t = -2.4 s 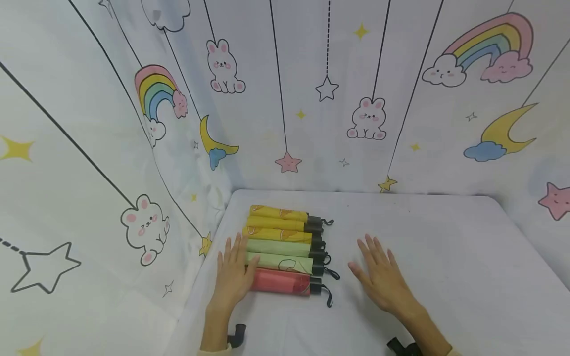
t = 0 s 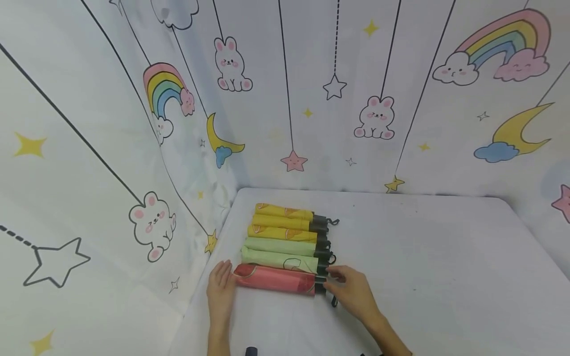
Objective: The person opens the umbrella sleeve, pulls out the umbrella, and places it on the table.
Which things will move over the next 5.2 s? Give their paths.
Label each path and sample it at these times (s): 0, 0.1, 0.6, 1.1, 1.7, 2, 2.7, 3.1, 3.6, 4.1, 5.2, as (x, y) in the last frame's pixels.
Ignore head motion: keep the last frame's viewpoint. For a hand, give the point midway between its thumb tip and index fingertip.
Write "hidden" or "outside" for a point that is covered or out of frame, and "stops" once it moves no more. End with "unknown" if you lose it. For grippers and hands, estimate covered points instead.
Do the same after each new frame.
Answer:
right hand: (327, 278) (327, 279) (324, 284) (322, 286) (319, 285) (319, 284) (321, 277) (325, 276) (333, 276) (338, 276) (354, 280)

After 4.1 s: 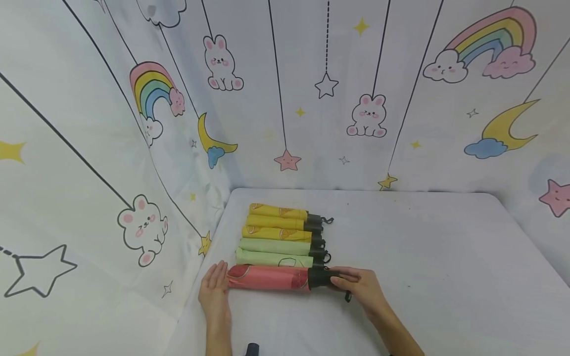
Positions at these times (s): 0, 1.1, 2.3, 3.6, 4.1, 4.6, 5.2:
red and black folded umbrella: (319, 278) (326, 280) (335, 281) (344, 283) (351, 285) (361, 287) (367, 294)
right hand: (333, 275) (349, 278) (370, 280) (397, 285) (408, 288) (418, 290) (426, 296)

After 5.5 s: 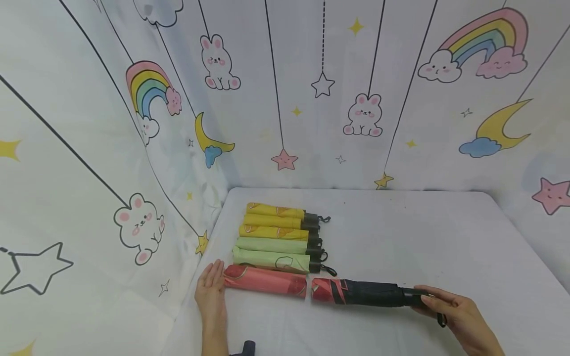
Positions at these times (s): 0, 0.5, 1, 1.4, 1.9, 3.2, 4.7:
left hand: (216, 270) (217, 270) (216, 270) (216, 272) (213, 271) (217, 252) (228, 246)
right hand: (422, 294) (422, 296) (423, 301) (425, 303) (425, 294) (378, 262) (337, 259)

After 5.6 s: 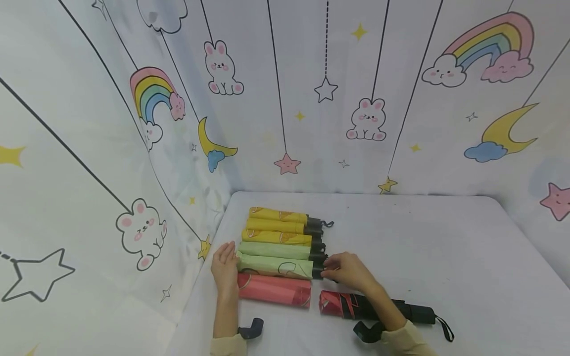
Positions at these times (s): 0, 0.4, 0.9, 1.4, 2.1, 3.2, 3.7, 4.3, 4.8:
right hand: (324, 273) (323, 273) (322, 274) (322, 273) (318, 266) (319, 263) (325, 260) (332, 260) (339, 259)

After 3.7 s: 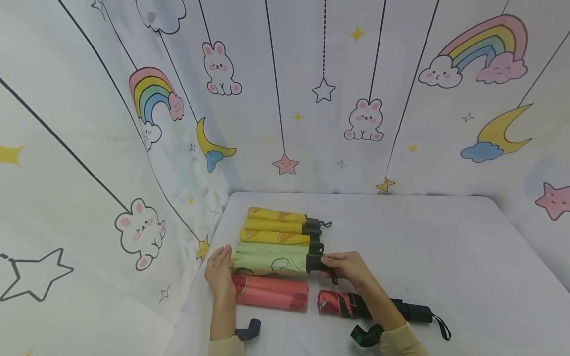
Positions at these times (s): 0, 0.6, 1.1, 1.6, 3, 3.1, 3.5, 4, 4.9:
green and black folded umbrella: (315, 263) (318, 263) (321, 263) (323, 263) (332, 263) (332, 263) (335, 264) (340, 266) (348, 270)
right hand: (323, 259) (330, 260) (337, 259) (343, 259) (363, 261) (365, 261) (370, 263) (379, 265) (394, 270)

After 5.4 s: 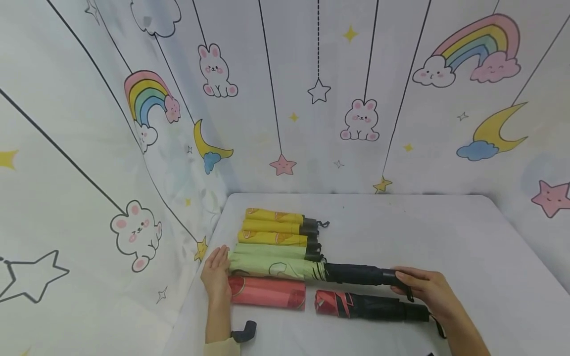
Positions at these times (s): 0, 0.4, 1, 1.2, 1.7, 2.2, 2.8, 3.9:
green and black folded umbrella: (350, 273) (354, 277) (360, 281) stops
right hand: (398, 274) (401, 276) (407, 280) (409, 280) (409, 283) (408, 282) (404, 274) (378, 243)

